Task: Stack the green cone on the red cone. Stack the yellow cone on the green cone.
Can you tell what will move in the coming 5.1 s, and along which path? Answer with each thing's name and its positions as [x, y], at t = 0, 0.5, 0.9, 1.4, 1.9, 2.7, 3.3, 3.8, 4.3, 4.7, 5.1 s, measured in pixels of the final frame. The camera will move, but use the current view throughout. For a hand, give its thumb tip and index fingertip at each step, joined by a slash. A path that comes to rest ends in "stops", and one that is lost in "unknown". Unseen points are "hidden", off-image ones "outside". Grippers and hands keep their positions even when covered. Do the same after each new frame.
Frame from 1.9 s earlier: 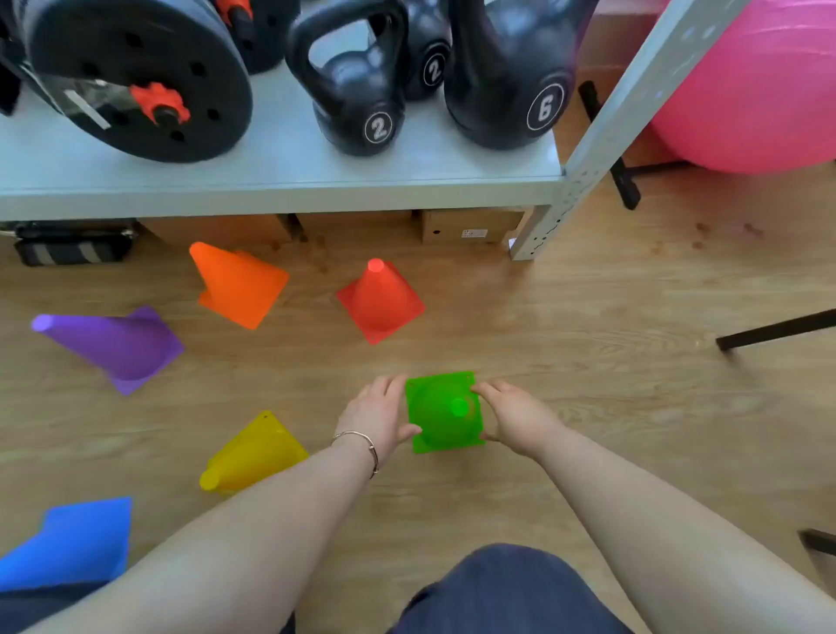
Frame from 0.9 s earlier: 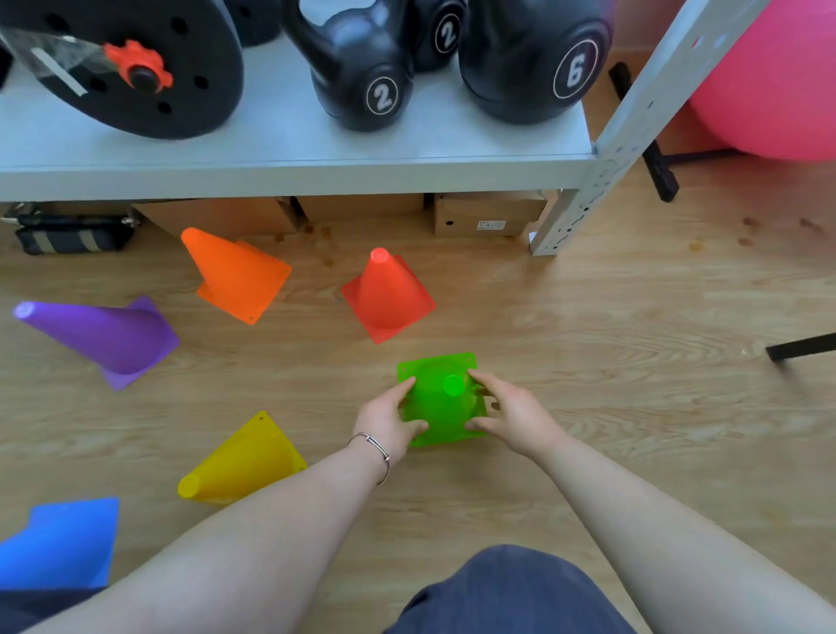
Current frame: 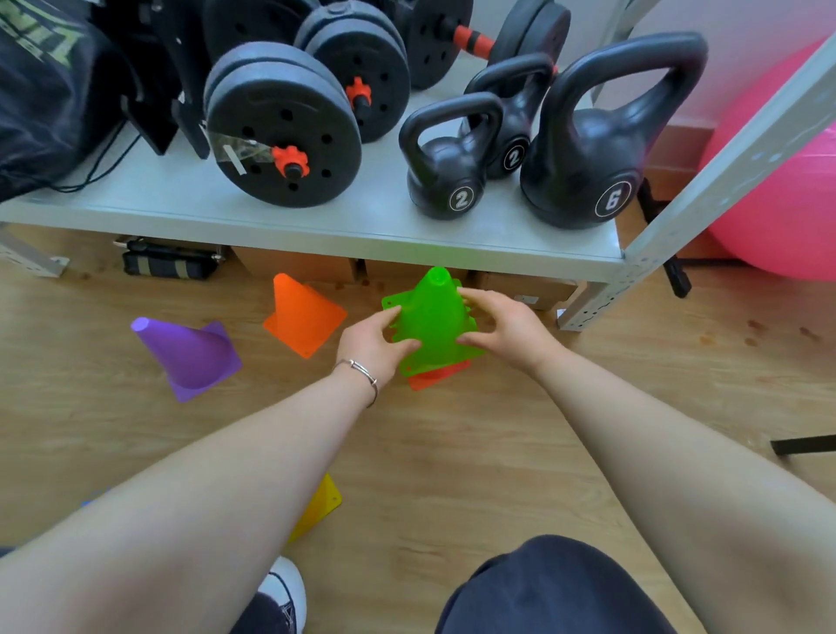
green cone: [434, 322] [431, 331] [425, 342] [427, 349] [448, 392] [470, 412] [461, 419] stops
yellow cone: [319, 505] [319, 505] [319, 505] [319, 505] [319, 505] [319, 505] [319, 505] [319, 505] [319, 505] [319, 505] [254, 481]
left hand: [419, 343]/[398, 307] [423, 344]/[406, 317] [417, 350]/[401, 326] [417, 358]/[404, 335] [441, 410]/[428, 375] [454, 425]/[447, 389] [439, 380]/[417, 326] [330, 356]/[294, 304] [192, 467]/[160, 427] [255, 518]/[232, 474] [285, 504]/[259, 470]
right hand: [460, 343]/[459, 292] [452, 347]/[453, 305] [445, 351]/[447, 314] [443, 360]/[447, 323] [463, 412]/[471, 374] [481, 435]/[493, 395] [498, 387]/[516, 341] [411, 344]/[424, 287] [329, 413]/[311, 362] [316, 485]/[301, 444] [316, 479]/[296, 433]

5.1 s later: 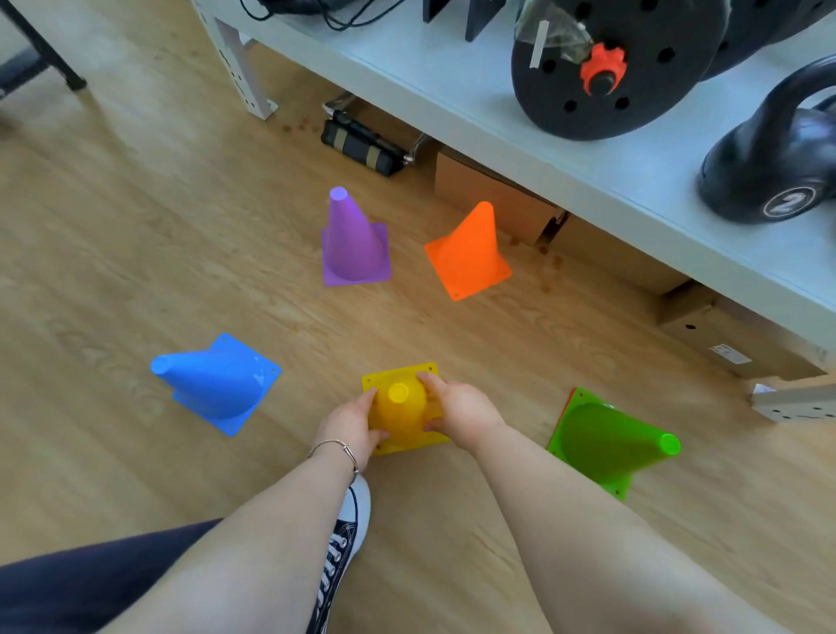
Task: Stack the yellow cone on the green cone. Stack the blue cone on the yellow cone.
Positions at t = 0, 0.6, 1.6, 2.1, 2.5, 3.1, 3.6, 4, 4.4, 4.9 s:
yellow cone: [402, 407] [535, 360] [666, 444] [613, 447] [604, 444] [584, 445] stops
left hand: [387, 431]/[373, 386] [486, 374]/[481, 318] [621, 447]/[629, 396] [587, 452]/[593, 408] [584, 451]/[590, 410] [623, 384]/[633, 318] [526, 242]/[515, 162] [406, 161]/[384, 69] [259, 207]/[217, 134] [140, 339]/[113, 294]
right hand: [427, 425]/[423, 370] [530, 386]/[539, 319] [663, 471]/[689, 418] [625, 476]/[647, 429] [621, 478]/[646, 434] [694, 421]/[753, 377] [614, 268]/[672, 203] [476, 218]/[517, 147] [375, 228]/[400, 158] [277, 323]/[277, 262]

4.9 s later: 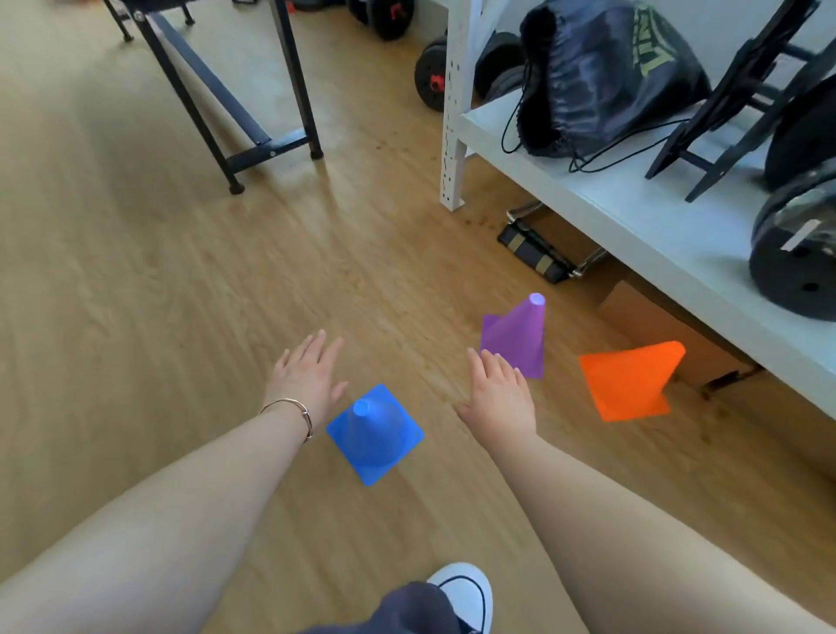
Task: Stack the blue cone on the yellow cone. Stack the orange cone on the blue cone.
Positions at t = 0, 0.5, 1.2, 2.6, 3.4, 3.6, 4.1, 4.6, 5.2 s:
blue cone: [374, 431] [374, 431] [406, 444] outside outside outside outside outside outside
left hand: [344, 379]/[336, 335] [342, 437]/[344, 395] [380, 463]/[386, 424] outside outside outside/[834, 607] outside/[797, 614] outside/[785, 622] outside/[767, 576]
right hand: [460, 400]/[474, 346] [405, 441]/[406, 410] [427, 466]/[432, 426] outside outside outside outside outside outside

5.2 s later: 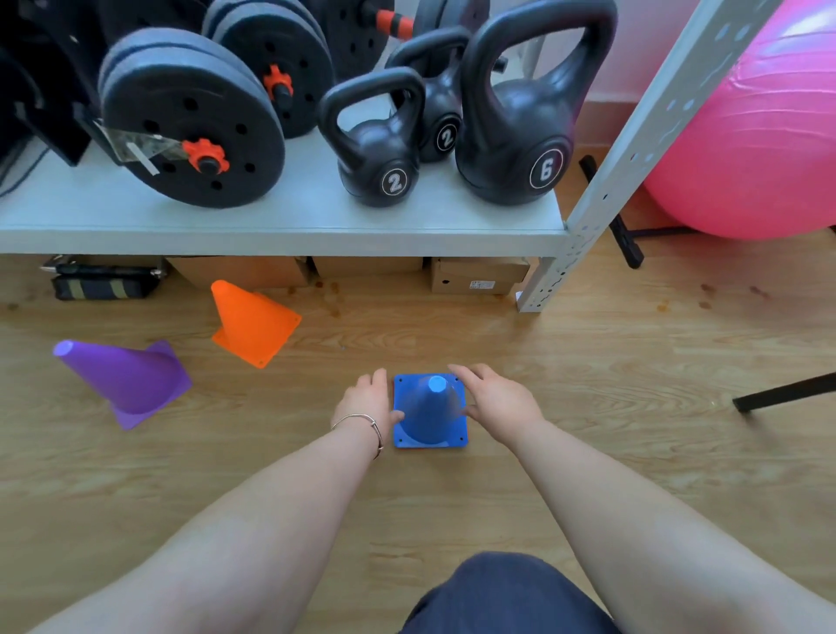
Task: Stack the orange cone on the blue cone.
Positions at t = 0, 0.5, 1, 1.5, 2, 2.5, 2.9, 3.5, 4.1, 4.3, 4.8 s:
orange cone: [253, 323] [253, 323] [253, 323] [253, 323] [249, 340] [287, 344] [348, 342] [438, 373] [432, 405] [433, 406] [433, 392]
left hand: [399, 409]/[380, 376] [315, 380]/[277, 342] [196, 348]/[168, 314] [212, 323]/[218, 304] [220, 348]/[226, 324] [265, 364]/[258, 329] [326, 363]/[316, 319] [415, 387]/[416, 340] [414, 415]/[418, 379] [413, 417]/[416, 384] [415, 409]/[414, 371]
right hand: [465, 405]/[454, 366] [386, 359]/[406, 308] [276, 333]/[289, 285] [262, 329]/[279, 297] [256, 354]/[279, 320] [297, 362]/[311, 309] [366, 360]/[372, 299] [456, 393]/[457, 338] [449, 420]/[447, 379] [449, 422]/[448, 379] [457, 409]/[462, 374]

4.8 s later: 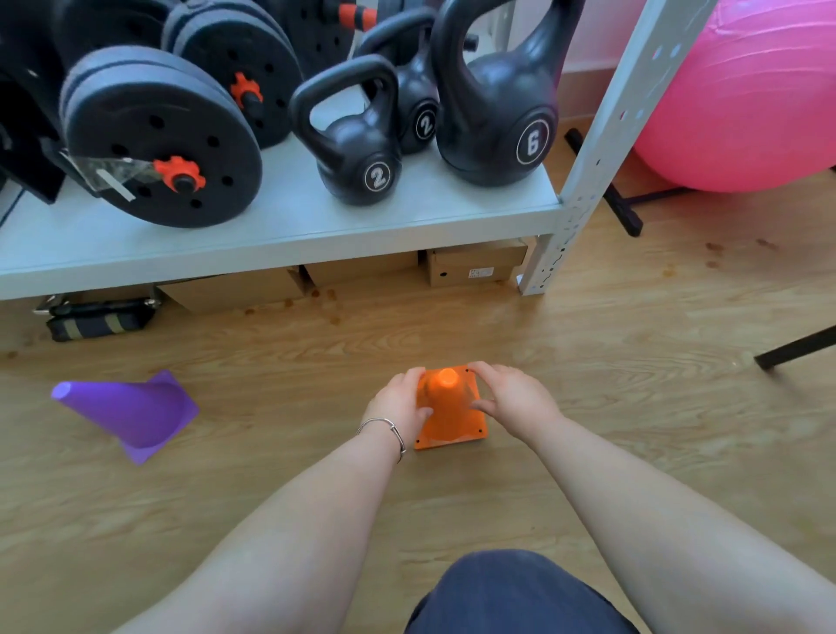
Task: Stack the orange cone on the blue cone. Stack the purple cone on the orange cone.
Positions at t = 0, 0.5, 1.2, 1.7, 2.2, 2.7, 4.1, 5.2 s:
purple cone: [133, 410] [133, 410] [133, 410] [133, 410] [133, 410] [178, 406] [404, 333] [447, 403]
left hand: [429, 408]/[423, 369] [358, 359]/[336, 315] [190, 432]/[153, 405] [95, 473]/[50, 452] [119, 441]/[96, 423] [160, 430]/[148, 400] [385, 328]/[391, 288] [431, 406]/[429, 376]
right hand: [471, 403]/[472, 367] [450, 339]/[462, 305] [283, 367]/[285, 335] [212, 376]/[213, 348] [155, 402]/[142, 372] [191, 411]/[179, 377] [426, 335]/[411, 292] [466, 409]/[455, 373]

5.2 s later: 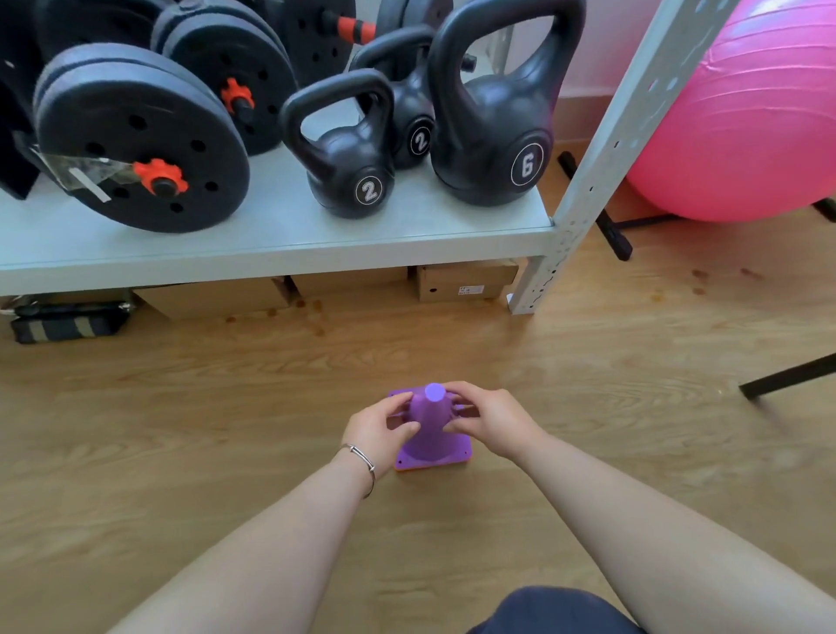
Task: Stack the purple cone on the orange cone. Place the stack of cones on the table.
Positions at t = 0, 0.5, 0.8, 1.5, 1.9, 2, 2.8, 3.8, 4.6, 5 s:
orange cone: [424, 409] [424, 409] [424, 409] [424, 409] [424, 481] hidden hidden hidden hidden hidden
purple cone: [431, 426] [429, 424] [429, 425] [429, 431] [421, 434] [424, 438] [475, 564] hidden hidden hidden
left hand: [414, 428]/[413, 397] [409, 438]/[406, 400] [397, 440]/[391, 414] [388, 427]/[395, 439] [384, 441]/[387, 439] [386, 445]/[386, 441] [357, 539]/[361, 493] unknown
right hand: [450, 433]/[440, 394] [449, 440]/[444, 394] [464, 444]/[462, 409] [462, 415]/[462, 428] [456, 427]/[454, 437] [460, 429]/[456, 436] [636, 588]/[611, 550] unknown

